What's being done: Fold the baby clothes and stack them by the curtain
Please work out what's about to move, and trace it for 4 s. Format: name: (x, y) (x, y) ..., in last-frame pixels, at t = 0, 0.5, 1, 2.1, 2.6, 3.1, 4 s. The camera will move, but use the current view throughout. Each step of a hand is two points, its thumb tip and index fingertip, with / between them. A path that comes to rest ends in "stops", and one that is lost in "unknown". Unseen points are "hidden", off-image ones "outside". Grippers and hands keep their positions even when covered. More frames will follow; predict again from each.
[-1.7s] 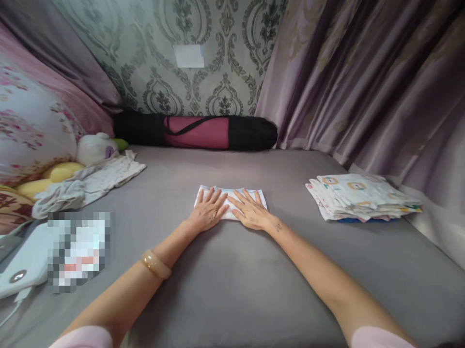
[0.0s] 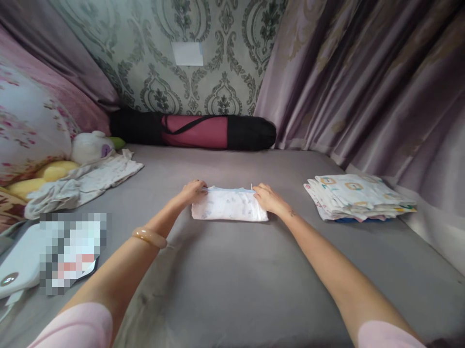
white baby garment with blue trim: (230, 204) (229, 201) (227, 206) (230, 207) (230, 205) (231, 204) (369, 183)
left hand: (206, 191)/(207, 188) (209, 186)/(207, 184) (192, 201)/(202, 194) (217, 200)/(215, 189) (202, 197)/(195, 190) (210, 194)/(206, 191) (348, 185)/(337, 170)
right hand: (256, 194)/(251, 189) (259, 194)/(254, 190) (271, 209)/(257, 202) (241, 204)/(242, 192) (262, 197)/(262, 196) (254, 205)/(255, 202) (410, 185)/(391, 174)

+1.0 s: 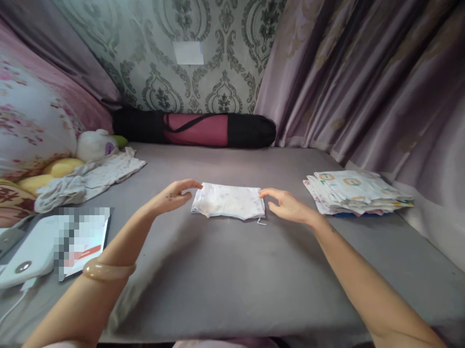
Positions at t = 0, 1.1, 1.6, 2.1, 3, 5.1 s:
white baby garment with blue trim: (228, 201) (230, 203) (231, 201) (232, 200) (366, 180) hidden
dotted long-sleeve baby shirt: (91, 181) (91, 181) (91, 181) (91, 181) hidden (102, 173)
left hand: (194, 196)/(203, 190) (218, 196)/(216, 186) (203, 193)/(197, 187) (211, 190)/(207, 188) (345, 181)/(335, 167) (74, 188)/(74, 185)
right hand: (270, 204)/(256, 198) (241, 200)/(243, 189) (261, 194)/(262, 193) (254, 202)/(255, 198) (406, 181)/(388, 171) unknown

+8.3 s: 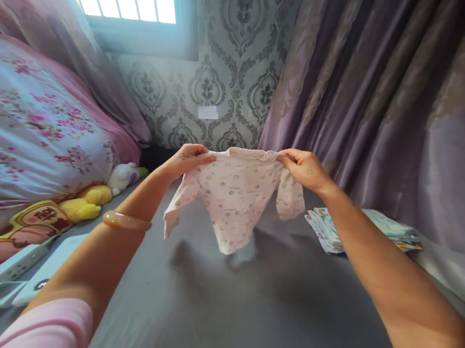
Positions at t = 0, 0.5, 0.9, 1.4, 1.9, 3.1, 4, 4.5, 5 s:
dotted long-sleeve baby shirt: (236, 193) (237, 196) (226, 265) (227, 261) (230, 246) (233, 241) (229, 239) stops
left hand: (216, 157)/(212, 161) (174, 162)/(176, 161) (205, 197)/(195, 206) (207, 208)/(203, 211) (219, 201)/(215, 202) (267, 221)/(260, 210) (169, 237)/(168, 236) (170, 234)/(164, 240) (152, 214)/(150, 214)
right hand: (276, 156)/(274, 157) (303, 177)/(303, 173) (261, 198)/(267, 205) (249, 212)/(253, 212) (242, 202)/(243, 202) (309, 216)/(308, 216) (270, 240)/(267, 239) (238, 213)/(235, 217) (201, 206)/(198, 204)

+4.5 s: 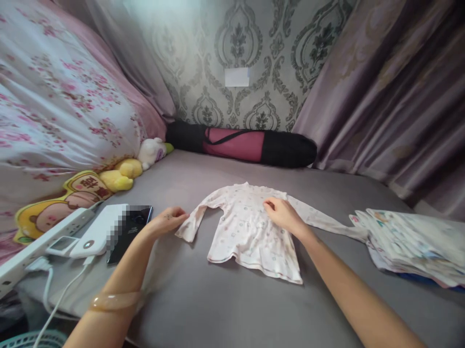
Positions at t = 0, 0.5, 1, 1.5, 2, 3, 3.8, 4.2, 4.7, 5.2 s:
left hand: (193, 216)/(187, 221) (176, 194)/(174, 193) (173, 195)/(176, 193) (228, 186)/(228, 187) (234, 185)/(233, 185) (217, 247)/(209, 253) (216, 245)/(216, 240) (213, 231)/(204, 242) (223, 206)/(219, 209) (221, 204)/(220, 202)
right hand: (266, 205)/(262, 207) (224, 190)/(222, 187) (213, 196)/(219, 188) (273, 188)/(269, 185) (274, 191)/(271, 189) (293, 263)/(299, 275) (303, 267)/(291, 263) (304, 268)/(298, 269) (236, 224)/(241, 210) (227, 244)/(226, 224)

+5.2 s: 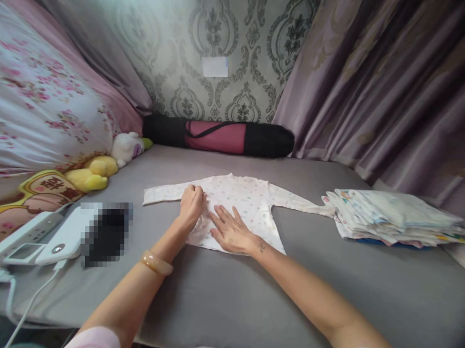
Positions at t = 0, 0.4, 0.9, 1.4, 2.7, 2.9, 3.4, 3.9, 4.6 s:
left hand: (205, 194)/(204, 194) (222, 227)/(225, 215) (228, 219)/(227, 220) (269, 214)/(266, 204) (227, 225)/(221, 212) (224, 230)/(218, 214) (259, 192)/(262, 192) (270, 191)/(267, 185) (277, 204)/(269, 184)
right hand: (212, 231)/(210, 213) (236, 228)/(223, 226) (273, 204)/(267, 200) (288, 205)/(280, 203) (243, 231)/(241, 213) (243, 234)/(239, 217) (316, 207)/(314, 205) (316, 199)/(316, 198) (331, 183)/(332, 177)

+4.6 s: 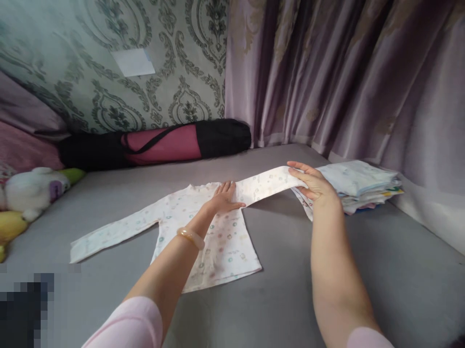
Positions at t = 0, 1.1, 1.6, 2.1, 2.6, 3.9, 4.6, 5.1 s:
dotted long-sleeve baby shirt: (205, 234) (203, 237) (209, 234) (209, 235) (199, 237) (198, 235) (192, 239) (204, 240)
left hand: (245, 205)/(235, 184) (177, 183)/(194, 188) (185, 195)/(188, 191) (175, 200)/(176, 198) (118, 206)/(113, 210) (68, 218)/(68, 220) (84, 187)/(83, 196) (184, 162)/(185, 170)
right hand: (287, 171)/(288, 164) (196, 179)/(196, 181) (215, 190)/(225, 181) (214, 193)/(226, 182) (182, 203)/(187, 188) (158, 213)/(168, 198) (169, 194)/(170, 188) (223, 184)/(208, 191)

